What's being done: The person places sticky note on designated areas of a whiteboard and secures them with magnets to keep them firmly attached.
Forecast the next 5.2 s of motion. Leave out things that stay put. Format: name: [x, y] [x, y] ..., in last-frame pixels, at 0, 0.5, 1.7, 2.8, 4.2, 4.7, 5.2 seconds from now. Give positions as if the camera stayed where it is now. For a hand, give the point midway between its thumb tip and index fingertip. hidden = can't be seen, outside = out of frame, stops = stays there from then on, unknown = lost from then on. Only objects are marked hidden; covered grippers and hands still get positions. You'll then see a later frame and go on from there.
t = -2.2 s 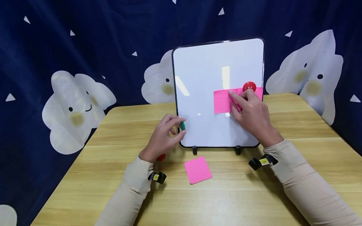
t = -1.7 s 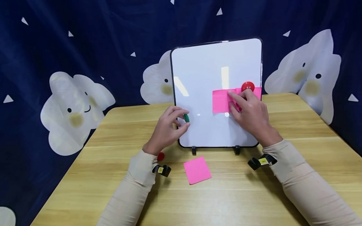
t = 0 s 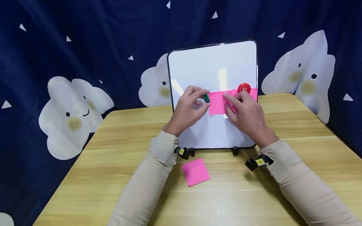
green round magnet: [206, 99] [211, 91] [223, 90] stops
left hand: [208, 98] [214, 89] [225, 91] [225, 89] [196, 124] [186, 132] [175, 140]
right hand: [225, 101] [225, 101] [226, 101] [226, 100] [222, 112] [213, 128] [201, 147]

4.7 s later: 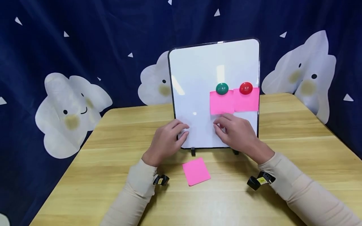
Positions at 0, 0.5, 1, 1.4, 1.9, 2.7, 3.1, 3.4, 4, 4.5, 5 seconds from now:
pink sticky note: [196, 171] [196, 171] [196, 171] [196, 171] [196, 172] [197, 173] [196, 169] [196, 166] [194, 159] [194, 156] [195, 151]
left hand: [187, 131] [176, 139] [163, 145] [160, 152] [159, 153] [158, 154] [157, 156] [158, 157] [159, 155] stops
right hand: [214, 127] [202, 146] [197, 159] [196, 164] [199, 170] [200, 165] [199, 161] [198, 158] [197, 155] [197, 153] [199, 150]

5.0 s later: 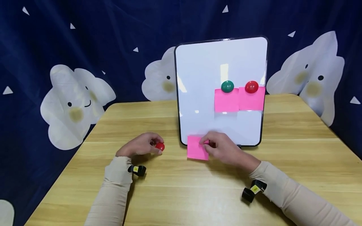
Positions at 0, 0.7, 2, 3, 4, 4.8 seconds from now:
red round magnet: [160, 147] [160, 147] [160, 146] [161, 131] [171, 114] [176, 106]
pink sticky note: [198, 148] [201, 131] [201, 107] [201, 102] stops
left hand: [161, 149] [160, 149] [161, 149] [162, 133] [171, 115] [177, 107]
right hand: [201, 147] [206, 130] [205, 104] [205, 100] stops

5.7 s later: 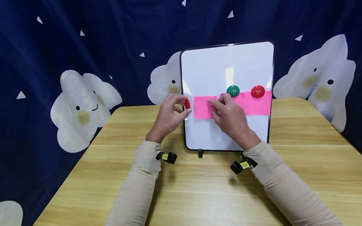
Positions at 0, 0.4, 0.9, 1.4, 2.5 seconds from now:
red round magnet: [187, 104] [192, 101] [199, 99] [204, 97] [204, 97]
left hand: [188, 105] [194, 102] [201, 99] [206, 98] [205, 98]

